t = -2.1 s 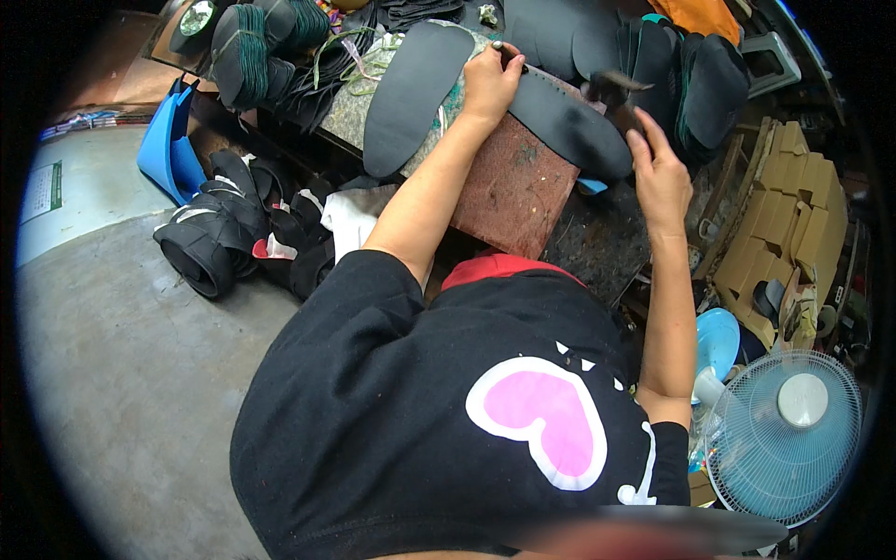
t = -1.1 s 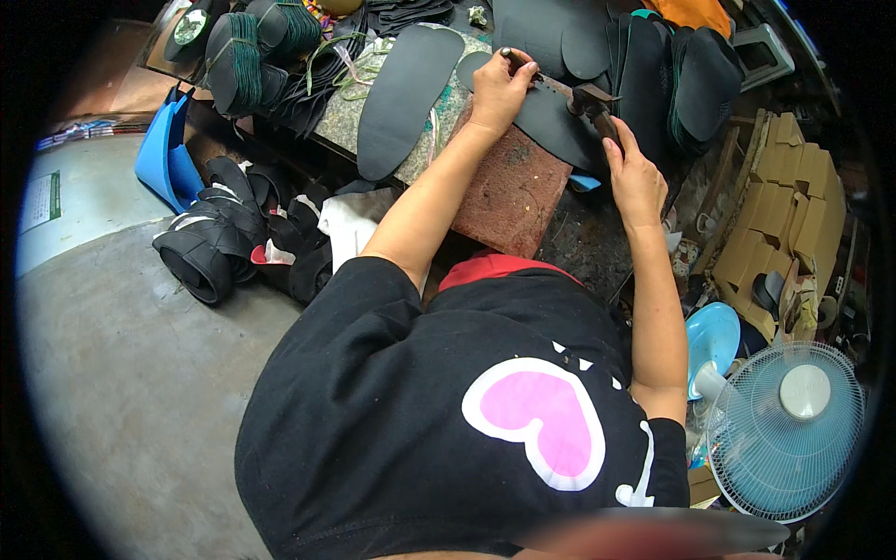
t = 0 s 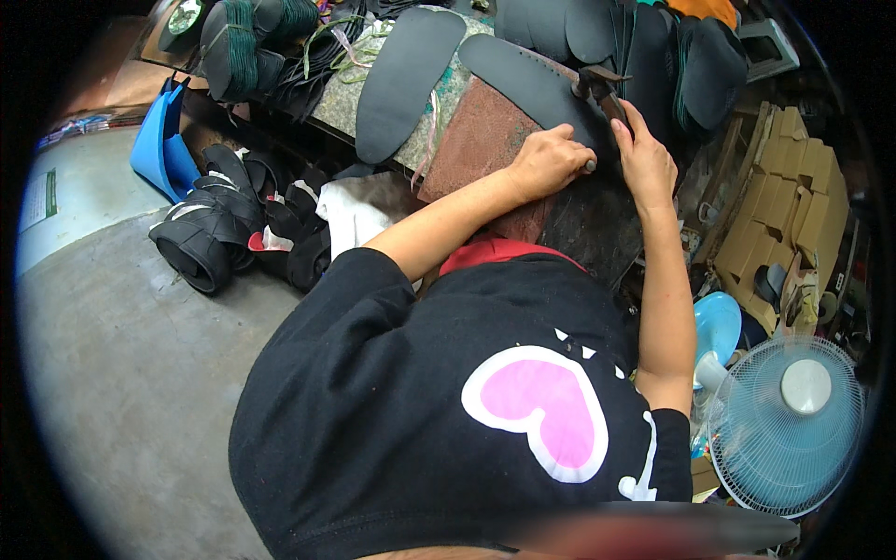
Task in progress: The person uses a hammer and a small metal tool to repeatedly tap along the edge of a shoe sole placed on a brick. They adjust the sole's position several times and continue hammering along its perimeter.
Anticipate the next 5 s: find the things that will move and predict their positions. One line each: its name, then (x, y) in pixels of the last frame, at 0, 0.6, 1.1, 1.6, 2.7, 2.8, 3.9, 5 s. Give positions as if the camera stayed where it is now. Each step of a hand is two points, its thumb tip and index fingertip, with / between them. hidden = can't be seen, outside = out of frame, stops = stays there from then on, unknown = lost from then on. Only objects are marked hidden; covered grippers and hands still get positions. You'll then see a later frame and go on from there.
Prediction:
claw hammer with wooden handle: (603, 92) (604, 91) (614, 50) (606, 89) (607, 87) (622, 63) (617, 80) (608, 97)
small metal punch: (587, 164) (497, 40) (514, 35) (496, 38) (516, 43) (517, 43) (553, 55) (486, 37)
left hand: (585, 172)/(589, 165) (514, 41)/(508, 40) (529, 44)/(520, 40) (511, 35)/(507, 36) (531, 46)/(525, 47) (531, 48)/(524, 47) (559, 61)/(549, 57) (499, 32)/(496, 32)
right hand: (616, 119)/(624, 102) (616, 121)/(624, 105) (619, 99)/(630, 67) (619, 117)/(625, 100) (625, 112)/(628, 94) (638, 106)/(642, 82) (626, 111)/(629, 93) (620, 125)/(625, 106)

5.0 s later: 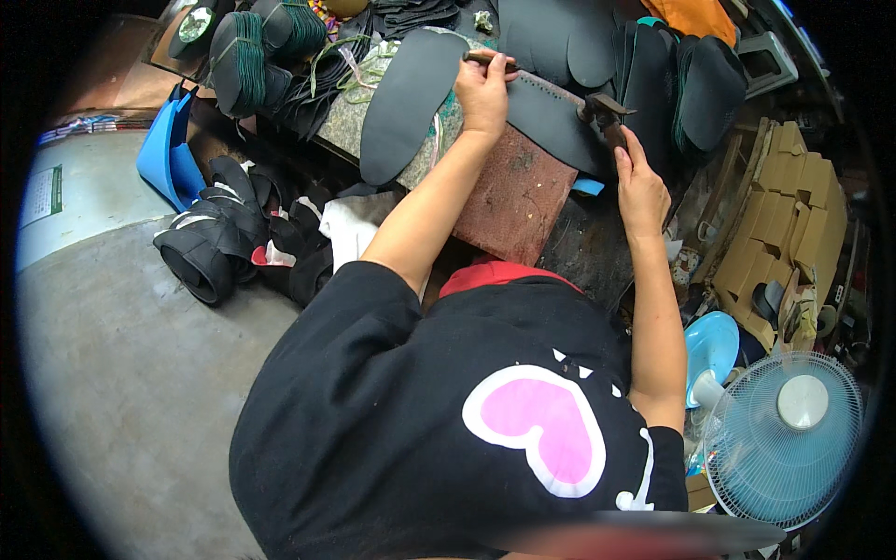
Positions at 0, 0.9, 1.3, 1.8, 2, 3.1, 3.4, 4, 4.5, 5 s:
claw hammer with wooden handle: (608, 120) (601, 102) (614, 89) (612, 117) (615, 95) (611, 108) (607, 115) (587, 89) (617, 94) (606, 120)
small metal punch: (489, 60) (512, 64) (516, 65) (518, 70) (522, 67) (537, 69) (495, 66) (539, 73) (519, 68) (517, 69)
left hand: (502, 56)/(499, 55) (525, 69)/(520, 67) (532, 73)/(524, 69) (529, 69)/(527, 68) (541, 75)/(531, 70) (550, 78)/(541, 72) (508, 62)/(504, 62) (543, 79)/(533, 75) (536, 73)/(527, 73) (533, 70)/(527, 70)
right hand: (618, 149)/(624, 129) (607, 135)/(618, 111) (622, 129)/(632, 103) (616, 144)/(626, 125) (623, 134)/(636, 109) (618, 139)/(630, 116) (611, 145)/(623, 124) (606, 122)/(623, 92) (623, 135)/(634, 112) (611, 146)/(622, 125)

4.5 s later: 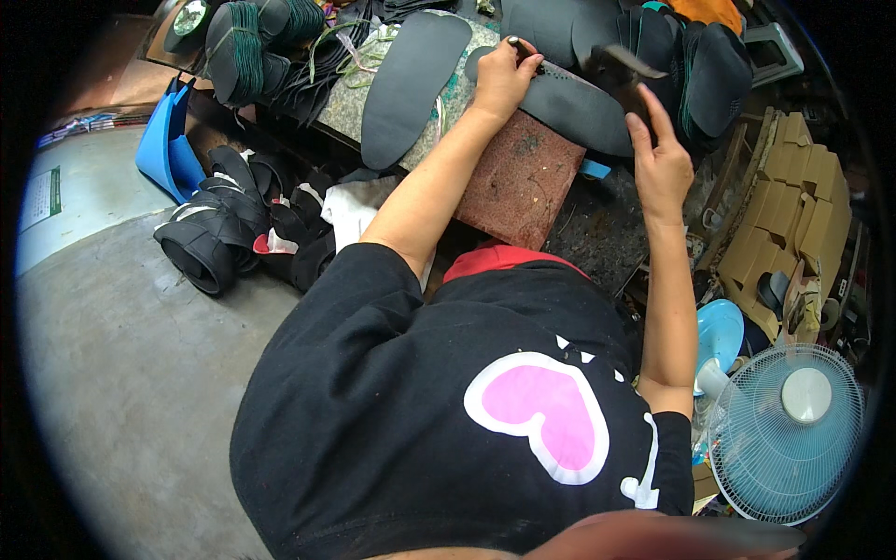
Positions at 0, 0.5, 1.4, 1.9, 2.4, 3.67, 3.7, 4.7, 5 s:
claw hammer with wooden handle: (623, 77) (612, 104) (608, 97) (635, 72) (614, 97) (679, 66) (650, 68) (537, 161) (537, 161)
small metal punch: (522, 50) (521, 52) (507, 51) (538, 51) (521, 51) (538, 54) (547, 56) (430, 9) (422, 17)
black shoe sole: (560, 104) (560, 104) (560, 104) (560, 104) (560, 104) (560, 104) (560, 104) (537, 60) (633, 74)
left hand: (540, 56)/(531, 55) (536, 52)/(531, 53) (520, 46)/(517, 49) (545, 60)/(535, 53) (539, 55)/(532, 55) (551, 65)/(542, 59) (552, 67)/(544, 60) (472, 9)/outside (441, 9)/(434, 3)
right hand: (630, 119)/(641, 96) (617, 130)/(628, 109) (613, 126)/(625, 103) (621, 110)/(638, 80) (622, 124)/(632, 105) (644, 113)/(667, 81) (630, 113)/(648, 83) (619, 103)/(628, 72) (663, 124)/(666, 115)

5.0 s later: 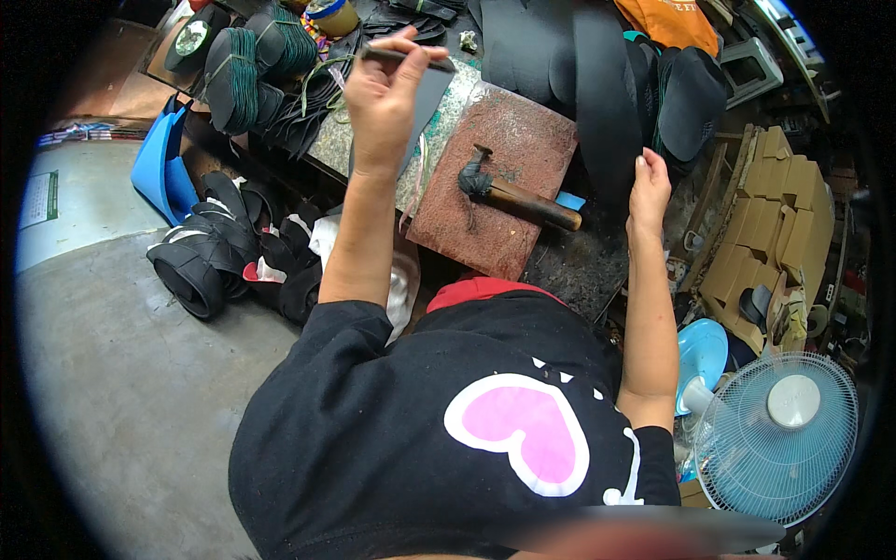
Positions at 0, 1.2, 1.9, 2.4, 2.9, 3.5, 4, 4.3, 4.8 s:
claw hammer with wooden handle: (508, 196) (499, 188) (509, 193) (509, 193) (509, 193) (504, 187) (578, 121) stops
small metal punch: (406, 59) (411, 103) (448, 100) (416, 89) (443, 95) (449, 90) (498, 108) (577, 195) (510, 115)
black shoe sole: (608, 105) (625, 120) hidden hidden hidden hidden hidden hidden hidden
black shoe sole: (424, 101) (423, 123) (504, 137) (592, 123) (517, 134) (525, 133) (515, 135) stops
left hand: (423, 51)/(417, 45) (422, 100)/(417, 100) (448, 87)/(446, 86) (422, 79)/(420, 79) (451, 86)/(449, 85) (458, 83)/(455, 82) (514, 116)/(509, 111) (573, 204)/(577, 194) (531, 122)/(524, 117)
right hand: (637, 152)/(640, 143) (525, 217)/(520, 177) (561, 158)/(558, 137) (650, 130)/(642, 110) (597, 141)/(591, 128) (523, 205)/(532, 180) (590, 145)/(599, 130) (589, 142)/(598, 128) (587, 150)/(598, 136)

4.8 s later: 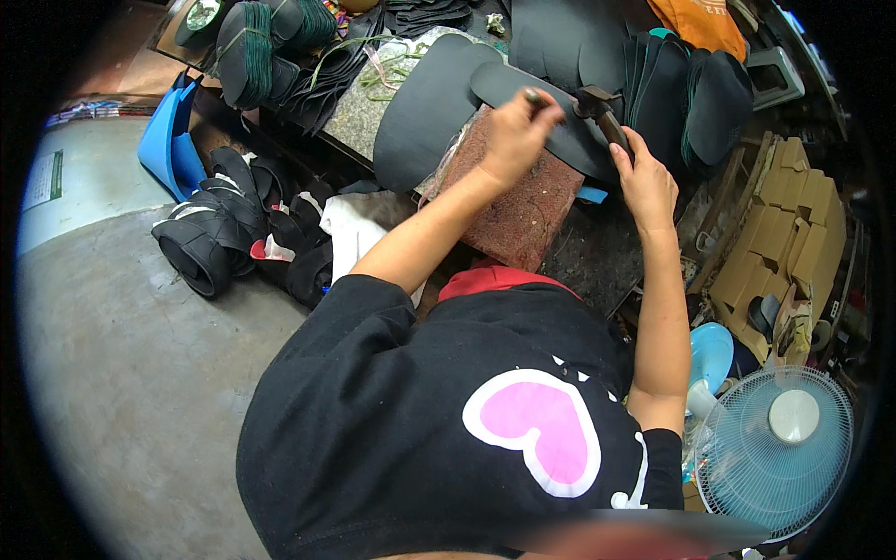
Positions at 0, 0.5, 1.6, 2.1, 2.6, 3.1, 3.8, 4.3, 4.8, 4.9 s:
claw hammer with wooden handle: (603, 116) (604, 118) (607, 111) (606, 113) (634, 89) (643, 94) (668, 112) (614, 123) stops
small metal punch: (538, 102) (503, 67) (517, 64) (521, 65) (550, 72) (535, 70) (557, 78) (546, 77) (511, 62) (515, 65)
left hand: (559, 112)/(552, 106) (515, 63)/(511, 63) (530, 65)/(526, 66) (534, 66)/(529, 62) (556, 82)/(547, 76) (549, 78)/(543, 74) (568, 89)/(560, 85) (553, 73)/(554, 76) (524, 60)/(519, 58) (531, 70)/(525, 68)
right hand: (614, 145)/(625, 131) (611, 146)/(624, 134) (617, 139)/(626, 115) (611, 145)/(622, 121) (621, 135)/(638, 105) (644, 144)/(660, 114) (648, 154)/(666, 123) (619, 149)/(629, 132) stops

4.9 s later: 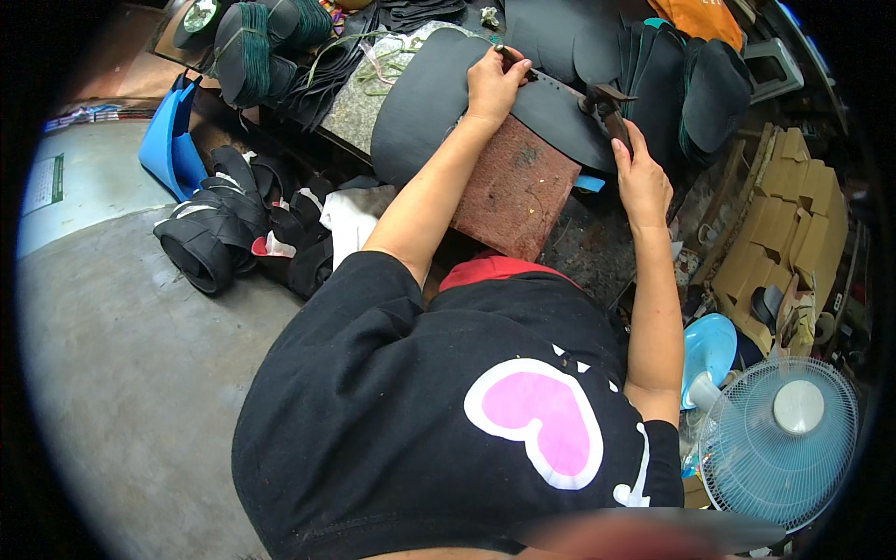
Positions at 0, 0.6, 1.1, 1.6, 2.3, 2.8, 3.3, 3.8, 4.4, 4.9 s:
claw hammer with wooden handle: (610, 112) (608, 113) (609, 114) (609, 114) (610, 115) (608, 114) (622, 99) (621, 112) (609, 118) (622, 81)
small metal punch: (510, 57) (509, 57) (509, 57) (521, 63) (511, 58) (525, 62) (539, 71) (569, 76) (495, 40) (504, 57)
left hand: (527, 62)/(520, 60) (524, 56)/(518, 56) (525, 59)/(519, 58) (537, 64)/(532, 63) (527, 60)/(521, 58) (541, 67)/(534, 65) (555, 75)/(549, 73) (575, 86)/(565, 77) (516, 40)/(513, 40) (520, 58)/(513, 58)

